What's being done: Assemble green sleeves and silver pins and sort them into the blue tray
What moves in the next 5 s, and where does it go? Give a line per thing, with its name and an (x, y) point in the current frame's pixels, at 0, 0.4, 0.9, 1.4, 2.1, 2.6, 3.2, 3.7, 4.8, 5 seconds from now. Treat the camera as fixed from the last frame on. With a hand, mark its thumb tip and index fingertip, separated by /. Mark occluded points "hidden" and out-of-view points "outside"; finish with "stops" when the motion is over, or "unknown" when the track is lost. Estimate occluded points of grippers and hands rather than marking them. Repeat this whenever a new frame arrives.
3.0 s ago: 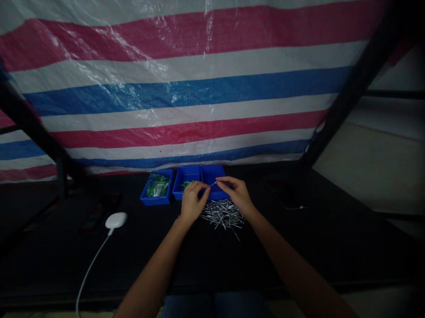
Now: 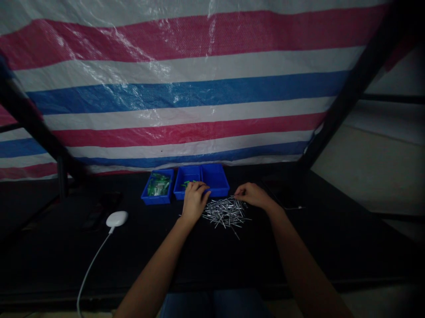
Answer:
silver pin: (234, 195) (234, 187) (220, 184) (221, 186) (218, 184) (215, 186) stops
left hand: (210, 192)/(211, 189) (210, 191)/(211, 188) (205, 191)/(209, 184) (201, 189)/(208, 185) (202, 190)/(207, 186) (201, 188)/(208, 185) (212, 191)/(214, 187) stops
right hand: (236, 197)/(235, 198) (237, 189)/(236, 189) (224, 186)/(222, 186) (224, 187)/(223, 188) (221, 186)/(219, 186) (218, 188)/(216, 188) (217, 188)/(214, 188) (212, 194)/(211, 181) (216, 189)/(213, 187) (215, 191)/(212, 189)

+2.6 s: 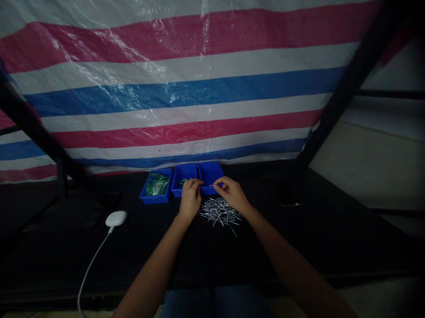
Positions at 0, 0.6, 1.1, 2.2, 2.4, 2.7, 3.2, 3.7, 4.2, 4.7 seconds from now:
left hand: (199, 187)/(206, 185) (209, 190)/(211, 186) (209, 190)/(210, 189) (210, 188)/(210, 189) (211, 188)/(210, 189) stops
right hand: (215, 187)/(214, 187) (214, 187)/(212, 187) (209, 193)/(209, 180) (214, 188)/(211, 186) (213, 190)/(209, 188) (212, 191)/(209, 190) (213, 190)/(210, 187) (215, 187)/(212, 182) (211, 189)/(211, 182) (212, 189)/(211, 185)

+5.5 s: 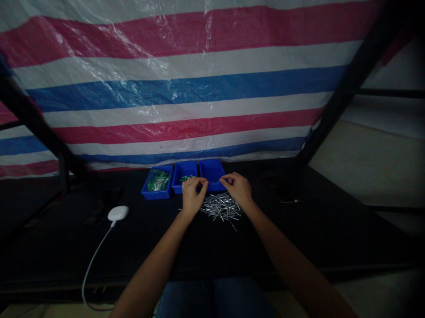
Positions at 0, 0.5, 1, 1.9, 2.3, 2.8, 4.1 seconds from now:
silver pin: (219, 180) (216, 188) hidden hidden hidden hidden hidden
left hand: (207, 183)/(207, 184) (205, 181)/(206, 183) (204, 181)/(205, 183) (205, 181)/(206, 182) (216, 189)/(215, 188) (213, 187)/(212, 188) (208, 181)/(209, 178)
right hand: (222, 179)/(221, 179) (217, 191)/(216, 190) (214, 195)/(212, 194) (213, 187)/(213, 187) (218, 179)/(216, 179) (219, 177)/(215, 177) (211, 188)/(209, 187)

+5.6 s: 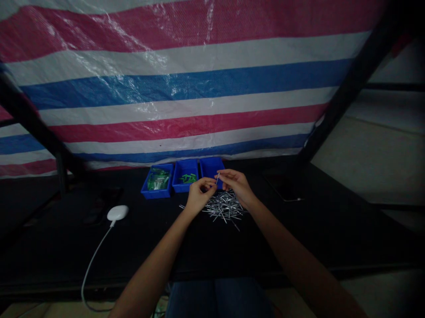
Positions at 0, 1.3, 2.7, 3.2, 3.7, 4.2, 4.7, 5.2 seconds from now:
silver pin: (217, 178) (208, 188) hidden hidden hidden hidden hidden hidden
left hand: (218, 187)/(217, 183) (211, 180)/(211, 177) (117, 197)/(102, 193) (94, 219)/(94, 215) (92, 206)/(92, 204) (95, 205)/(94, 199) (88, 213)/(85, 211) (181, 196)/(181, 191)
right hand: (220, 177)/(217, 174) (209, 190)/(209, 192) (203, 197)/(202, 196) (187, 217)/(183, 209) (185, 224)/(182, 215) (189, 214)/(189, 213) (195, 208)/(188, 207) (203, 188)/(199, 181)

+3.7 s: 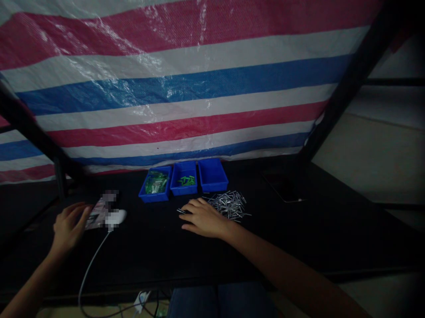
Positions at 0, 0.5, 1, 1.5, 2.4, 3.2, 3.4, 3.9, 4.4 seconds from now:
silver pin: hidden hidden hidden (198, 184) (207, 183) (208, 182) (208, 183) (206, 184) (205, 185)
left hand: (90, 211)/(90, 209) (93, 209)/(93, 203) (85, 219)/(83, 217) (178, 199)/(179, 194) (206, 187)/(206, 184) (207, 189)/(206, 188) (206, 189)/(205, 189) (203, 188)/(203, 186) (202, 186)/(202, 181)
right hand: (183, 228)/(181, 218) (187, 217)/(188, 217) (194, 211)/(186, 210) (201, 191)/(197, 183) (209, 185)/(206, 177) (212, 182)/(209, 173) (211, 182)/(208, 176) (211, 184)/(207, 183) (211, 189)/(208, 187)

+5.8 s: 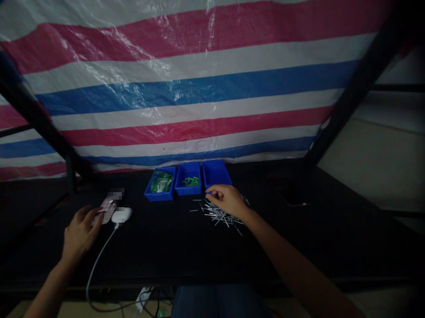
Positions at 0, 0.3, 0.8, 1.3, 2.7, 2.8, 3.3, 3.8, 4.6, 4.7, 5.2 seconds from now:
silver pin: hidden hidden hidden hidden (203, 197) (210, 186) (215, 183) (217, 181) (212, 186) (213, 187) (216, 186)
left hand: (101, 216)/(101, 210) (101, 221)/(103, 213) (107, 220)/(106, 209) (102, 223)/(102, 215) (172, 177)/(172, 170) (195, 175)/(196, 170) (217, 189)/(218, 185) (213, 187)/(214, 184) (211, 184)/(211, 178) (213, 185)/(212, 177) (215, 187)/(214, 183)
right hand: (208, 196)/(206, 193) (201, 213)/(199, 207) (203, 209)/(200, 208) (206, 204)/(198, 200) (205, 198)/(203, 200) (211, 187)/(208, 187) (220, 179)/(220, 175) (222, 179)/(221, 175) (212, 191)/(210, 188) (211, 191)/(209, 190) (214, 188)/(214, 188)

